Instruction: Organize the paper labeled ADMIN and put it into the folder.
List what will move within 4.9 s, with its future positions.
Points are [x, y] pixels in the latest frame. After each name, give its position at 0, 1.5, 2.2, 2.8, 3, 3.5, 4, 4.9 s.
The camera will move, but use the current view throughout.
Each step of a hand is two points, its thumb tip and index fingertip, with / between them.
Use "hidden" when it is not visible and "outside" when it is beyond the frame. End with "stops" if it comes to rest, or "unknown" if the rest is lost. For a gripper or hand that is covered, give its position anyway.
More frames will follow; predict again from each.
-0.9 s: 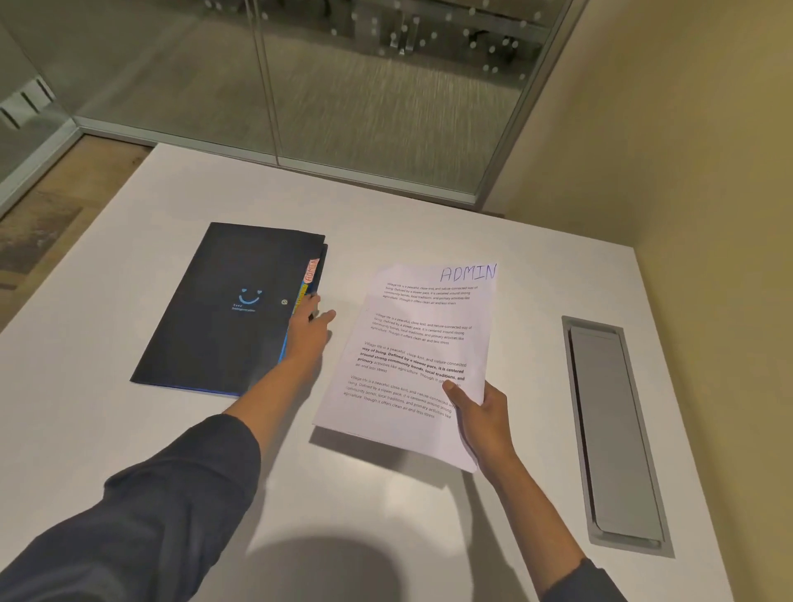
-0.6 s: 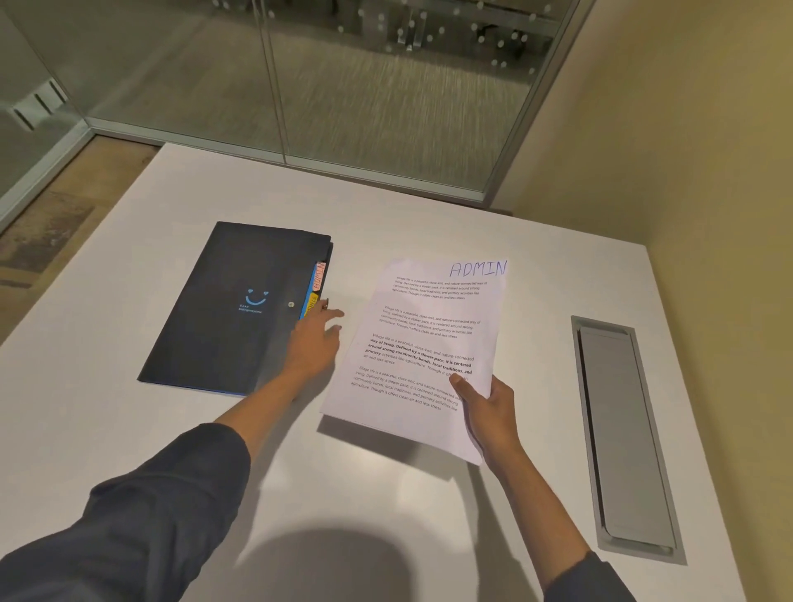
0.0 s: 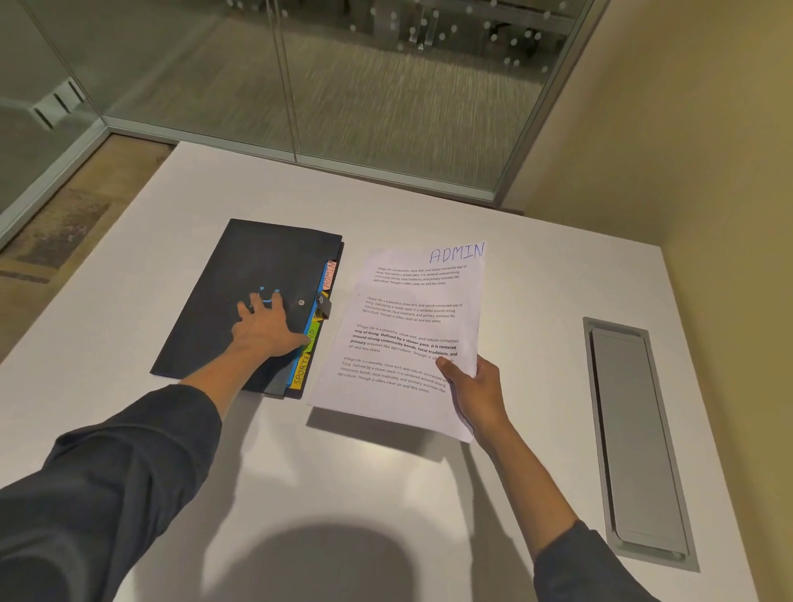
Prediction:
white printed paper labeled ADMIN: [404, 339] [458, 387] [458, 488] hidden hidden hidden hidden hidden
black folder with blue smiley: [253, 307] [390, 413] [436, 436] [433, 436] [433, 433] [436, 428] [439, 428] [442, 431]
left hand: [308, 339]/[272, 293] [432, 425]/[438, 378] [478, 438]/[481, 398] [483, 461]/[475, 436] [487, 467]/[470, 449] [444, 472]/[444, 411] [455, 473]/[452, 418] [410, 469]/[348, 422]
right hand: [439, 362]/[435, 351] [456, 406]/[458, 393] [462, 423]/[456, 424] [501, 438]/[508, 437] [505, 442]/[533, 435] [508, 434]/[511, 428] [479, 453]/[480, 427] [481, 470]/[511, 448]

